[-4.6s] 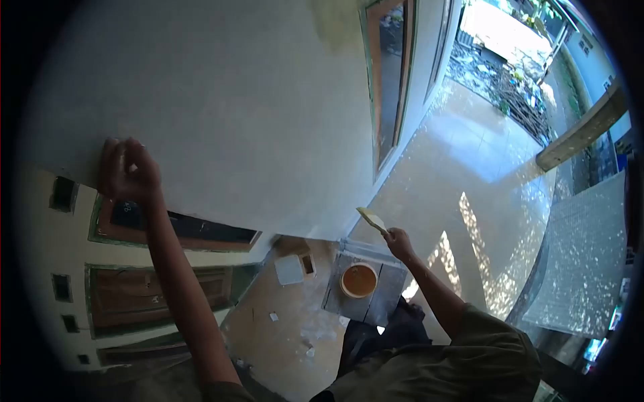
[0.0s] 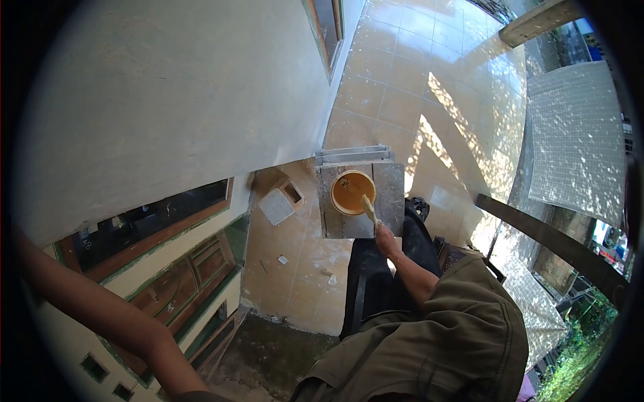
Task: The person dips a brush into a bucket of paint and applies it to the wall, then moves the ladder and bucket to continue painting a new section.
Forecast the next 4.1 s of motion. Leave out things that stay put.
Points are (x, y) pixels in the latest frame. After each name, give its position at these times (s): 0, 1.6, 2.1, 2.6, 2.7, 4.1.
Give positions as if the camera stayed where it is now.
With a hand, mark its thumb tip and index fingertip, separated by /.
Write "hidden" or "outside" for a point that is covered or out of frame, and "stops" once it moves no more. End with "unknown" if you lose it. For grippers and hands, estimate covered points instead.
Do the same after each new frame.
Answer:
right hand: (376, 227)/(377, 228) (379, 224)/(380, 224) (384, 213)/(384, 204) unknown

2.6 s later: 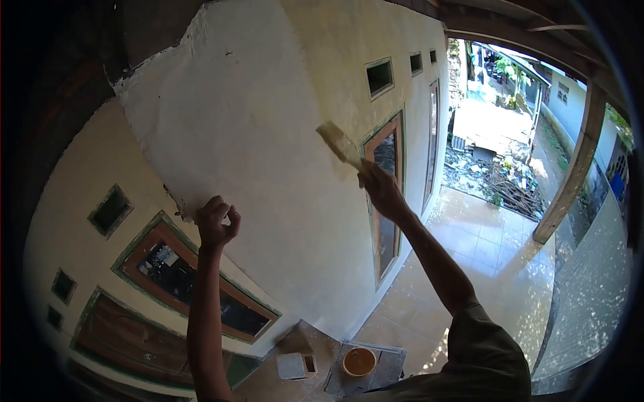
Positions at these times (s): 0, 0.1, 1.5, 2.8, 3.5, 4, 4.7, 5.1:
wooden-handled paintbrush: (342, 147) (330, 88) (290, 1) (331, 128) (326, 124) (336, 147) (347, 177) (326, 128)
right hand: (361, 178)/(361, 165) (351, 118)/(350, 108) (303, 9)/(305, 4) (350, 137)/(345, 135) (343, 118)/(338, 113) (305, 1)/outside (362, 181)/(360, 179) (341, 122)/(338, 119)

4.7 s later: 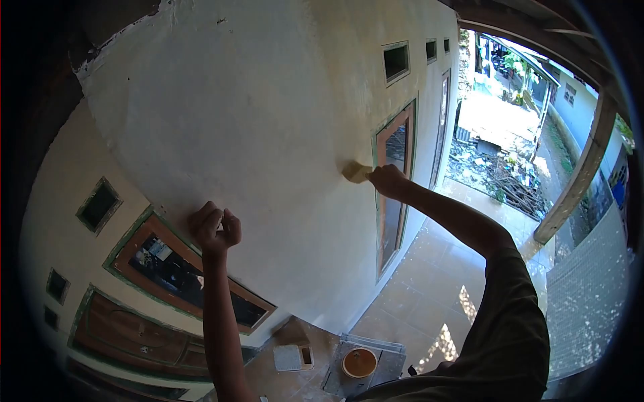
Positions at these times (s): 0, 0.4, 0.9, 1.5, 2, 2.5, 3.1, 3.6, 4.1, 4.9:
wooden-handled paintbrush: (359, 173) (338, 116) outside (349, 135) (347, 83) outside (318, 39) (362, 185) (313, 11) (329, 94)
right hand: (376, 178)/(374, 175) (357, 110)/(354, 105) outside (371, 151)/(364, 141) (371, 99)/(370, 87) outside (336, 53)/(333, 46) (376, 179)/(370, 170) (338, 14)/(336, 6) (348, 115)/(344, 108)

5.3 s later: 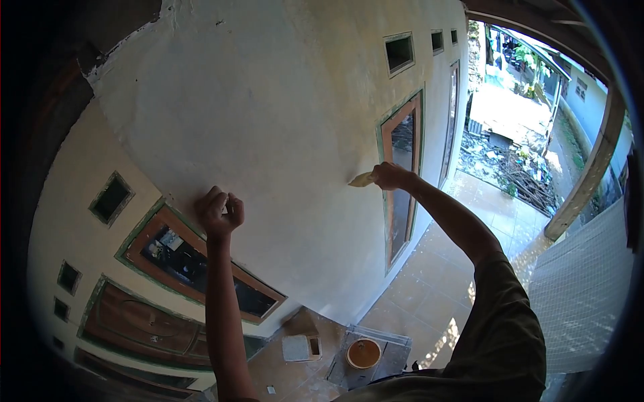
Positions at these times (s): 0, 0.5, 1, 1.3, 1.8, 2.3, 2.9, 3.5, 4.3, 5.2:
wooden-handled paintbrush: (363, 180) (307, 21) (301, 23) (351, 148) (356, 122) outside (319, 39) (355, 164) outside (375, 168)
right hand: (377, 180)/(374, 177) (332, 15)/(329, 7) (320, 43)/(317, 35) (370, 160)/(362, 153) (372, 123)/(367, 115) outside (339, 56)/(337, 53) (371, 165)/(367, 157) outside (388, 167)/(384, 161)

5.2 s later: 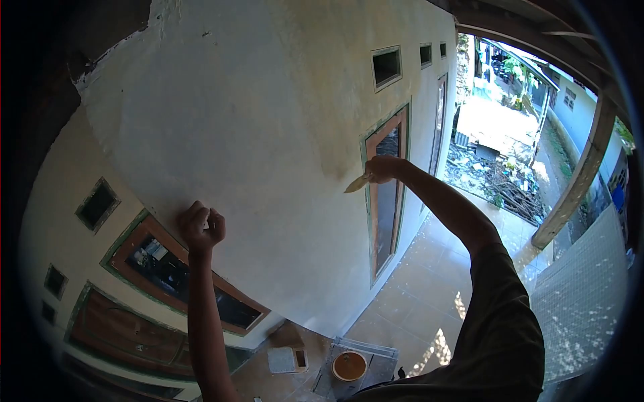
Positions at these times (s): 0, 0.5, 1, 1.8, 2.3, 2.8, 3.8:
wooden-handled paintbrush: (358, 183) (320, 60) (345, 97) (373, 142) (349, 13) (338, 23) (375, 324)
right hand: (372, 182)/(367, 177) (339, 55)/(332, 47) outside (387, 140)/(381, 135) (368, 18)/(370, 11) (349, 41)/(348, 33) (379, 331)/(384, 338)

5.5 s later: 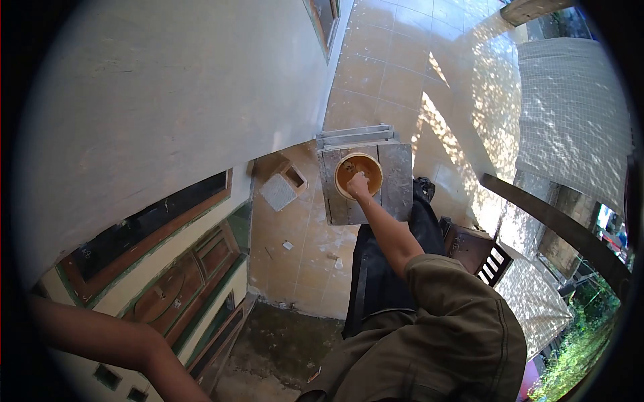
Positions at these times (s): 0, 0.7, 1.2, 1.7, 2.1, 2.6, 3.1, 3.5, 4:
wooden-handled paintbrush: (355, 176) (352, 173) (360, 182) (370, 192) (371, 192) (371, 194) (380, 196) (386, 190) hidden

